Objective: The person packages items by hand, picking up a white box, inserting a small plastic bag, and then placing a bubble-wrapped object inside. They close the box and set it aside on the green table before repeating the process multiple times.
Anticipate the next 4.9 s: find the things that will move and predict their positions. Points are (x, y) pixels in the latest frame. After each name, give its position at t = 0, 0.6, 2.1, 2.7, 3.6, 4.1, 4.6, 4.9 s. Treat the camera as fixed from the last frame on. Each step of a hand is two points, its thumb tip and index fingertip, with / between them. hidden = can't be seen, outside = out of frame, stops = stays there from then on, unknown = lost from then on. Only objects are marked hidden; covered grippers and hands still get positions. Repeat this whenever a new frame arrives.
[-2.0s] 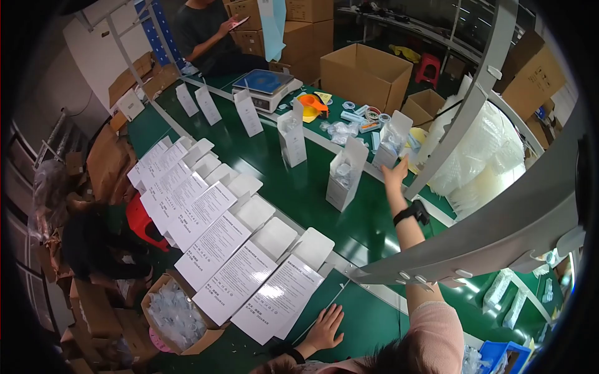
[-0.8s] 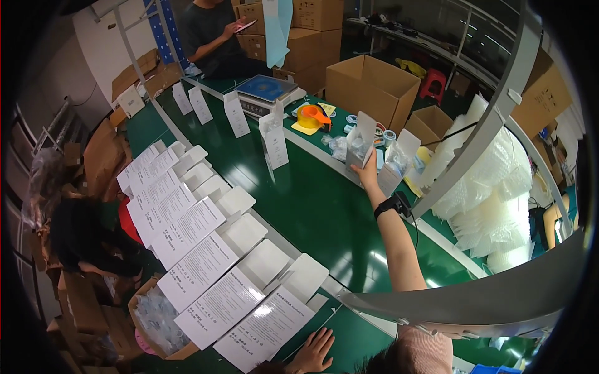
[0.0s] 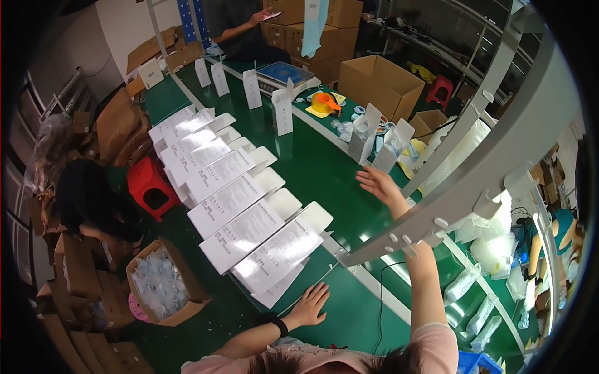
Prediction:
white product box: hidden hidden (359, 301) (371, 293) (340, 299) (348, 291) (359, 285) (353, 287)
bubble-wrapped item: hidden hidden (433, 267) (438, 298) (364, 317) (367, 315) (373, 312) (369, 314)
bubble-wrapped item: hidden hidden (486, 301) (486, 301) (459, 284) (431, 325) stops
left hand: (326, 313)/(328, 293) (321, 305)/(326, 294) (371, 324)/(380, 296) (378, 321)/(378, 301) (359, 330)/(357, 312) (363, 326)/(361, 308) (368, 324)/(368, 306) (364, 324)/(364, 303)
right hand: (372, 169)/(365, 167) (434, 255)/(426, 241) (440, 249)/(453, 249) (452, 289)/(449, 277) (436, 295)/(447, 284) outside unknown

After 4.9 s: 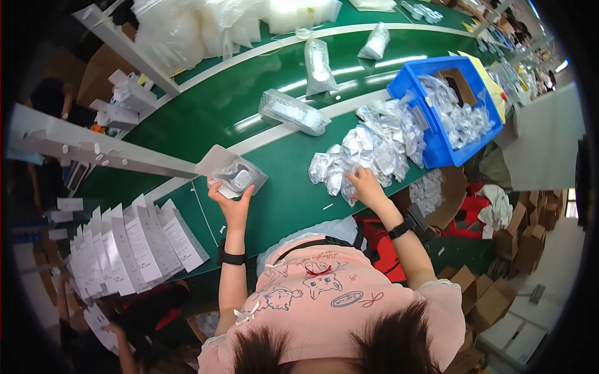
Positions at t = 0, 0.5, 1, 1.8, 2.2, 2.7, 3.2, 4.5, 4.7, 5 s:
white product box: (231, 174) (217, 174) (201, 176) (192, 180) (196, 166) (170, 84) (156, 109) stops
white product box: (183, 237) (183, 237) (183, 237) (183, 237) (183, 237) (194, 228) (239, 224) (229, 170) (227, 172) (224, 170)
bubble-wrapped item: (319, 66) (319, 66) (319, 66) (319, 66) (319, 66) (319, 66) (250, 93) (232, 166) (231, 168) (227, 168)
small plastic accessory bag: (352, 187) (316, 191) (234, 183) (238, 175) (244, 171) hidden hidden hidden hidden hidden
left hand: (252, 186)/(218, 182) (237, 182)/(230, 182) (228, 175)/(222, 177) (228, 173)/(223, 177) (218, 185)/(204, 179) (216, 234)/(191, 221) (247, 221)/(222, 205) (256, 186)/(221, 183) (252, 192)/(218, 184) (248, 188)/(213, 180)
right hand: (353, 193)/(349, 173) (323, 189)/(316, 177) (247, 186)/(237, 181) (261, 189)/(247, 181) (255, 184)/(240, 141) (211, 115)/(211, 79) (259, 88)/(267, 70) (349, 141)/(345, 127) (355, 148)/(349, 137) (355, 154)/(349, 146)

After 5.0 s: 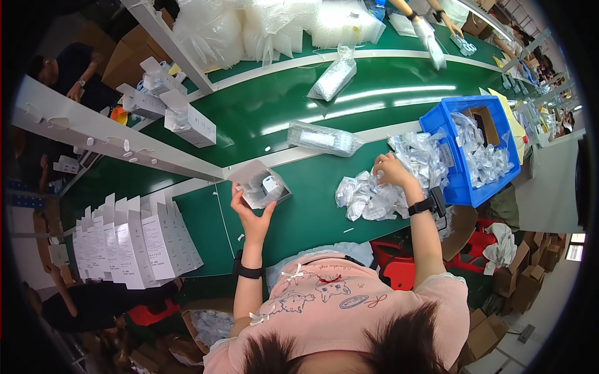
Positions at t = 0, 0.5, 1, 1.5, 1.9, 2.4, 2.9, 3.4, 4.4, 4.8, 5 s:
white product box: (259, 184) (260, 185) (258, 185) (261, 184) (239, 113) (152, 122) stops
white product box: hidden (164, 235) (164, 235) (164, 235) (166, 237) (263, 213) (266, 213) (268, 178) (260, 186) (257, 185) (249, 185)
bubble-wrapped item: (333, 78) (333, 78) (333, 78) (333, 78) (333, 78) (268, 77) (279, 90) (273, 128) (258, 196) hidden hidden
small plastic accessory bag: (380, 178) (302, 182) (268, 184) hidden hidden hidden hidden hidden hidden hidden hidden
small plastic accessory bag: hidden hidden hidden hidden hidden hidden hidden hidden (331, 182) (269, 185) (265, 187)
left hand: (276, 202)/(242, 189) (257, 187)/(251, 188) (257, 184)/(251, 185) (181, 218)/(152, 214) (173, 247)/(155, 229) (273, 236)/(254, 215) (277, 216)/(258, 189) (288, 193)/(259, 179) (263, 194)/(254, 194) (259, 188)/(252, 189) (249, 190)/(239, 186)
right hand: (381, 181)/(376, 172) (307, 175)/(316, 172) (275, 191)/(278, 186) (282, 207)/(275, 168) (251, 135)/(257, 98) (270, 101)/(271, 74) (292, 84)/(304, 77) (294, 138)/(312, 115) (340, 182)/(337, 174) (288, 197)/(274, 191) (288, 207)/(272, 187)

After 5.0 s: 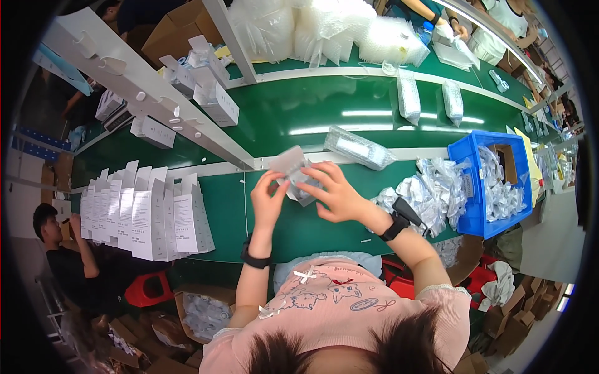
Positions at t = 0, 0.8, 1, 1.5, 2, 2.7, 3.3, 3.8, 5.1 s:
white product box: (297, 176) (290, 77) stops
white product box: hidden (272, 213) (274, 223) (306, 170) (316, 184) (309, 189) (306, 188) (301, 188) (358, 64)
bubble-wrapped item: (359, 149) (359, 149) (359, 149) (361, 139) (338, 152) (312, 189) (308, 187) hidden hidden
small plastic accessory bag: hidden hidden hidden hidden hidden (384, 200) (338, 187) (305, 187) hidden
left hand: (283, 183)/(274, 177) (279, 246)/(263, 220) (278, 230)/(259, 205) (309, 196)/(291, 163) (322, 190)/(294, 178) (313, 203)/(300, 187) (296, 188)/(291, 187) (293, 187)/(290, 183) (275, 251)/(259, 223)
right hand: (319, 206)/(309, 184) (300, 109)/(337, 78) (304, 98)/(336, 69) (355, 149)/(362, 118) (318, 167)/(341, 144) (384, 201)/(388, 193) (355, 195)/(357, 189) (314, 216)/(314, 202) (356, 92)/(369, 81)

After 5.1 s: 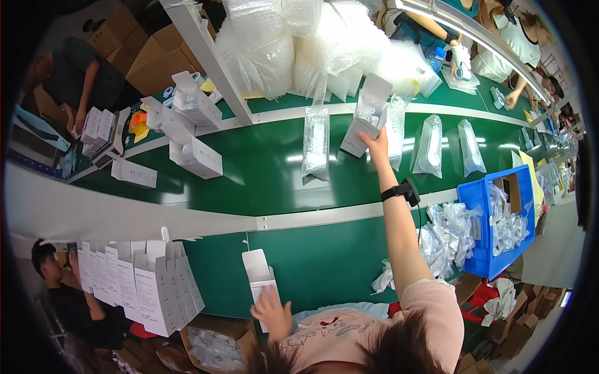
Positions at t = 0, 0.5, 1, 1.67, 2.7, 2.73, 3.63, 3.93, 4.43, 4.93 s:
white product box: (367, 117) (276, 145) stops
white product box: (262, 283) (259, 284) (306, 268) (344, 261) (329, 282) (334, 284) (417, 128) (408, 136) stops
white product box: hidden hidden hidden hidden hidden hidden (312, 271) (312, 271) (312, 271) (306, 284)
bubble-wrapped item: (316, 143) (299, 148) (341, 218) (326, 252) (318, 254) (320, 252) hidden hidden hidden hidden
bubble-wrapped item: (395, 133) (395, 133) (395, 133) (395, 133) (395, 133) (395, 133) (395, 133) (302, 138) (359, 206) (371, 245)
bubble-wrapped item: (429, 147) (429, 147) (429, 147) (429, 147) (429, 147) (429, 147) (429, 147) (356, 144) (383, 213) (391, 211)
left hand: (281, 307)/(262, 284) (260, 285)/(227, 274) (311, 277)/(284, 251) (333, 262)/(307, 253) (295, 257)/(283, 250) (289, 260)/(274, 251) (315, 299)/(289, 276) (310, 172)/(302, 146) (371, 244)/(366, 221) (311, 269)/(301, 242)
right hand: (358, 136)/(370, 121) (294, 147)/(303, 119) (346, 218)/(360, 185) (403, 227)/(406, 214) (334, 270)/(333, 252) (336, 271)/(337, 249) (404, 136)/(431, 127) (342, 169)/(345, 152) (383, 239)/(383, 224) (387, 214)/(397, 180)

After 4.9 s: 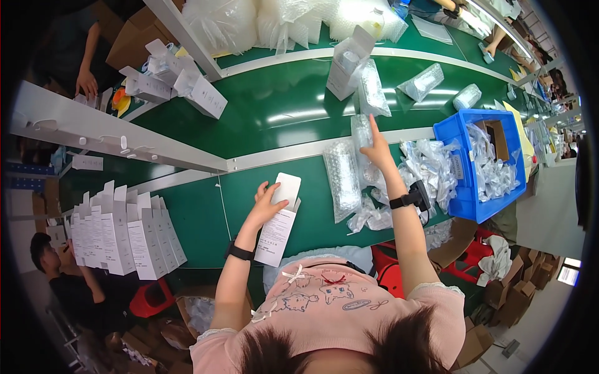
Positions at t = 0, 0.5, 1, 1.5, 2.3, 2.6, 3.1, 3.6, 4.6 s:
white product box: (278, 221) (281, 215) (307, 192) (278, 182) (270, 181) (271, 181) (321, 59) (291, 37) (291, 37)
white product box: hidden hidden hidden hidden hidden hidden (171, 251) (266, 218) (265, 172)
bubble-wrapped item: (366, 150) (390, 161) (325, 167) (282, 187) (279, 185) (278, 184) hidden hidden hidden
bubble-wrapped item: (373, 89) (373, 89) (373, 89) (373, 89) (373, 89) (373, 89) (373, 89) (373, 89) (257, 136)
small plastic accessory bag: hidden hidden hidden hidden (282, 161) (296, 164) (379, 56) hidden hidden
left hand: (287, 210)/(276, 182) (292, 216)/(273, 195) (321, 198)/(286, 184) (287, 201)/(258, 190) (270, 185)/(263, 186) (232, 196)/(211, 185) (182, 265)/(152, 241) (276, 236)/(256, 205) (294, 180)/(259, 167)
right hand: (362, 152)/(370, 117) (398, 152)/(385, 137) (331, 167)/(355, 142) (405, 147)/(406, 142) (294, 204)/(286, 194) (297, 200)/(300, 169) (344, 88)/(355, 70) (324, 79)/(338, 63) (287, 159)/(285, 133)

